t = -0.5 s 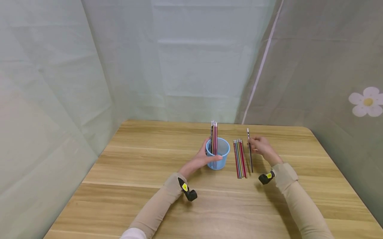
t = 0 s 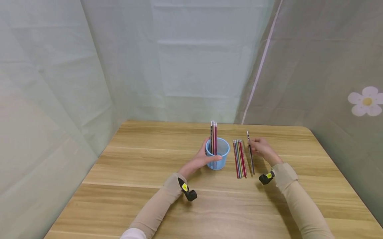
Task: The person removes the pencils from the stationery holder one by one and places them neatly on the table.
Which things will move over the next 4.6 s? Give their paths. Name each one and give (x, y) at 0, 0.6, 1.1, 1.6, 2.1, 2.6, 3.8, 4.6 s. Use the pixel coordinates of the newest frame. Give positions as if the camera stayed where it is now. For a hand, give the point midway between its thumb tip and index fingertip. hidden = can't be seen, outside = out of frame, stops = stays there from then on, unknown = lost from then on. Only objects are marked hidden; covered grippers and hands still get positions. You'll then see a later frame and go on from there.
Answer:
black pencil: (251, 153) (250, 156) (246, 157) stops
right hand: (243, 143) (241, 147) (239, 149) (238, 149) (238, 149) (241, 145) (226, 134) (220, 134)

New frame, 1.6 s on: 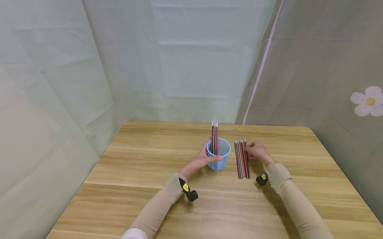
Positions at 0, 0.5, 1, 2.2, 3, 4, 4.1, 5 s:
red pencil: (217, 139) (217, 139) (217, 139) (217, 139) (217, 139) (222, 140) (222, 139) (226, 139)
right hand: (239, 150) (239, 150) (242, 146) (227, 135) (221, 135) (217, 133) stops

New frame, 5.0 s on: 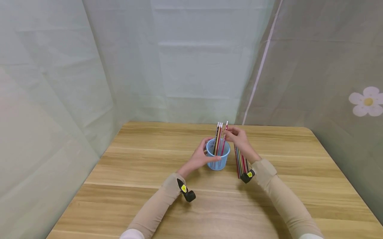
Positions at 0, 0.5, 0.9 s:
right hand: (218, 131) (222, 128) (224, 126)

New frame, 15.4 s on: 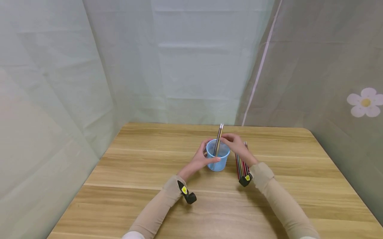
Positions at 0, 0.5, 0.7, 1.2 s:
yellow pencil: (219, 140) (221, 139) (225, 138) (233, 133)
right hand: (214, 138) (215, 136) (219, 134) (229, 127)

